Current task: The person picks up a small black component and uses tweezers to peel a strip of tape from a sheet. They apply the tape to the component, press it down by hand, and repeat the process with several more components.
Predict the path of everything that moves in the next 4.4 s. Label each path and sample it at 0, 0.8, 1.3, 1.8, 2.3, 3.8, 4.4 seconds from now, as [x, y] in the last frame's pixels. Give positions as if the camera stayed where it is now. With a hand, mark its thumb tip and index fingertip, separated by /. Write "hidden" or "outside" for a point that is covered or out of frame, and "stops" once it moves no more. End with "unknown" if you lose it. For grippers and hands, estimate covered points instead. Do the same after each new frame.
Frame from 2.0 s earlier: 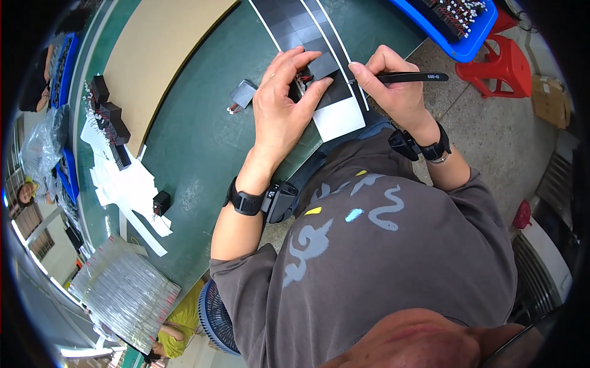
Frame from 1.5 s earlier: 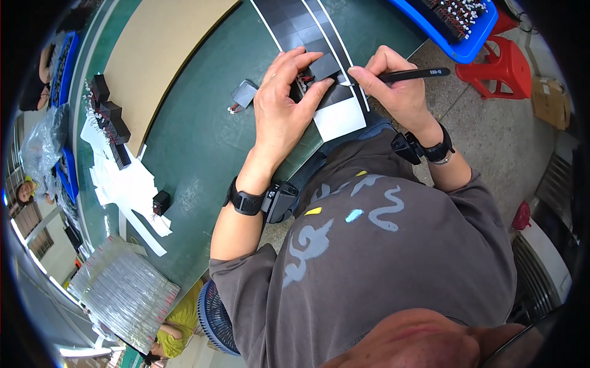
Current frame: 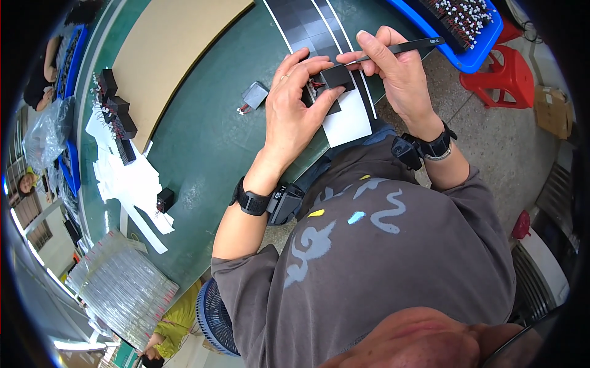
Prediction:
black tweezers: [395, 50] [394, 50] [401, 55] [379, 84] [377, 82] [389, 91] [389, 45]
stack of black wired components: [336, 77] [335, 78] [337, 78] [339, 77] [335, 75] hidden [317, 71]
small black wired component: [254, 96] [254, 96] [254, 96] [258, 93] [262, 90] [235, 93] [235, 93]
left hand: [337, 92]/[328, 68] [337, 92]/[328, 68] [339, 93]/[331, 67] [298, 100]/[315, 78] [260, 104]/[251, 77] unknown
right hand: [366, 40]/[377, 59] [364, 40]/[375, 58] [362, 43]/[371, 58] [347, 87]/[359, 73] [347, 87]/[358, 76] [347, 93]/[360, 94] [360, 42]/[368, 54]

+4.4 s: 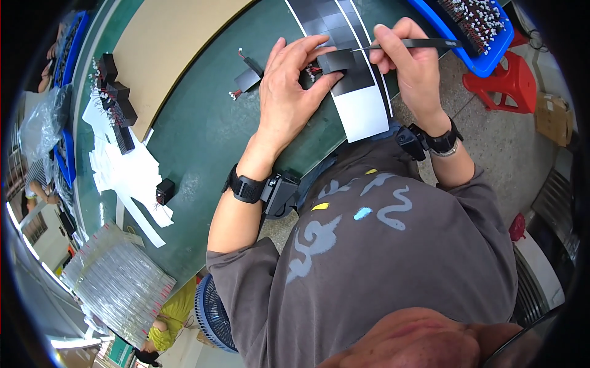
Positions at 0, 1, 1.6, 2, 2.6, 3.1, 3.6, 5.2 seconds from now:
black tweezers: [409, 43] [396, 41] [406, 39] [401, 41] stops
right hand: [381, 37]/[387, 50] [364, 38]/[370, 45] [377, 33]/[381, 44] [370, 37]/[377, 46] [364, 40]/[372, 48] stops

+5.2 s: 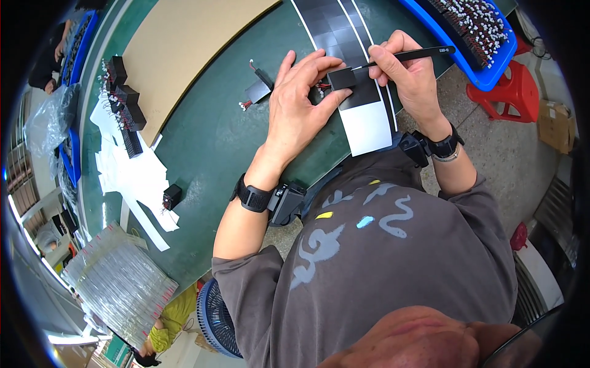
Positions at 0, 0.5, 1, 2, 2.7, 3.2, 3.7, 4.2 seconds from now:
black tweezers: [407, 55] [406, 57] [406, 58] [422, 64] [318, 66] [282, 82] [357, 42] [440, 73]
stack of black wired components: [341, 79] [341, 79] [343, 82] [323, 105] [323, 105] [323, 105] [323, 105] [340, 83]
small black wired component: [257, 91] [257, 91] [257, 91] hidden [261, 96] [256, 107] [261, 98] [245, 83]
small black wired component: [265, 78] [265, 78] [265, 78] hidden [255, 85] [256, 101] [262, 94] hidden
small black wired component: hidden hidden hidden [366, 40] [259, 75] [244, 97] [258, 94] [244, 81]
left hand: [345, 93]/[337, 66] [346, 94]/[338, 67] [351, 96]/[340, 72] [293, 80]/[295, 53] [251, 119]/[253, 104] [254, 122]/[250, 112] [265, 109]/[249, 86] [337, 92]/[327, 59]
right hand: [372, 54]/[382, 63] [368, 55]/[380, 62] [370, 55]/[380, 63] [381, 54]/[381, 43] [274, 78]/[271, 64] [264, 98]/[254, 89] [321, 59]/[311, 43] [406, 70]/[403, 70]

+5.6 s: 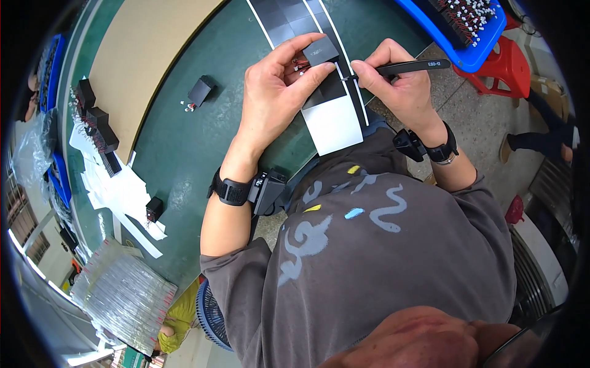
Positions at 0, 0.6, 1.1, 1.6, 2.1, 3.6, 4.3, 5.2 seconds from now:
black tweezers: [400, 68] [401, 32] [401, 33] [399, 32] [400, 32] [379, 68] [222, 64] [377, 79]
stack of black wired components: [321, 52] [326, 53] [325, 50] [325, 51] [325, 51] [318, 56] [303, 103] [295, 52]
left hand: [329, 70]/[320, 42] [331, 71]/[324, 39] [325, 71]/[320, 41] [325, 72]/[320, 43] [325, 72]/[320, 43] [325, 73]/[318, 46] [325, 102]/[326, 75] [309, 65]/[298, 40]
right hand: [354, 72]/[367, 74] [384, 20]/[386, 37] [376, 19]/[379, 38] [371, 20]/[376, 38] [373, 20]/[377, 37] [340, 63]/[332, 46] [212, 84]/[195, 70] [326, 84]/[341, 87]

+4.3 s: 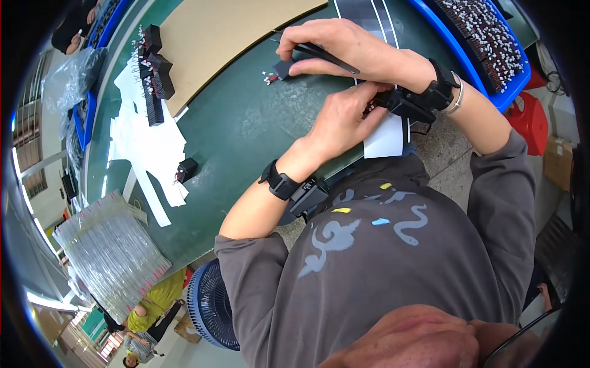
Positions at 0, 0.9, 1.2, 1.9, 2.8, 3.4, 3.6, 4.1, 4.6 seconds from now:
black tweezers: [318, 52] [427, 104] [422, 99] [438, 62] [434, 60] [434, 60] [434, 61] [446, 65] [447, 65]
stack of black wired components: [381, 100] [376, 65] [375, 65] [376, 69] [375, 71] [375, 71] [373, 71] [368, 65] [364, 86]
left hand: [383, 113]/[388, 91] [376, 80]/[371, 58] [376, 80]/[371, 58] [376, 81]/[372, 58] [375, 84]/[373, 61] [375, 83]/[374, 61] [373, 84]/[372, 61] [373, 79]/[370, 56] [359, 80]/[364, 69]
right hand: [303, 65]/[293, 48] [388, 98]/[397, 104] [388, 98]/[398, 102] [421, 51]/[419, 62] [414, 53]/[412, 63] [412, 53]/[412, 62] [410, 52]/[411, 61] [428, 52]/[425, 61] [431, 49]/[422, 51]

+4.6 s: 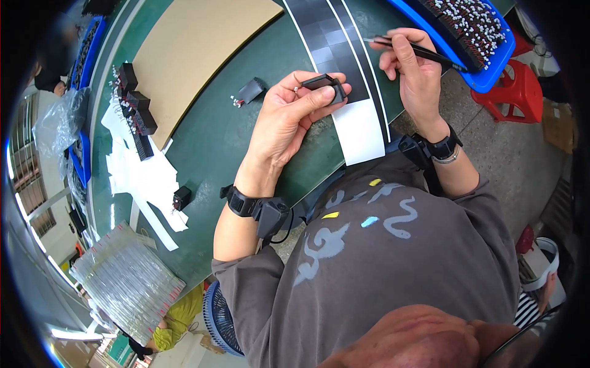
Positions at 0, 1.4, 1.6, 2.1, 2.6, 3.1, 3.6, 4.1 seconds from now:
black tweezers: [419, 52] [414, 72] [413, 75] [412, 78] [411, 76] [414, 80] [419, 112] [416, 48]
stack of black wired components: [333, 93] [353, 59] [354, 61] stops
small black wired component: [316, 82] [259, 58] stops
black tape piece: hidden [357, 91] [357, 91] [357, 91] [357, 91] [358, 92] [353, 101] [355, 61]
left hand: [326, 88]/[331, 73] [346, 53]/[355, 42] [347, 56]/[358, 46] stops
right hand: [399, 38]/[390, 42] [377, 73]/[387, 79] [375, 73]/[387, 80] [376, 78]/[387, 82] [374, 76]/[386, 83] [377, 79]/[388, 84] [380, 100]/[394, 103] [393, 36]/[394, 52]

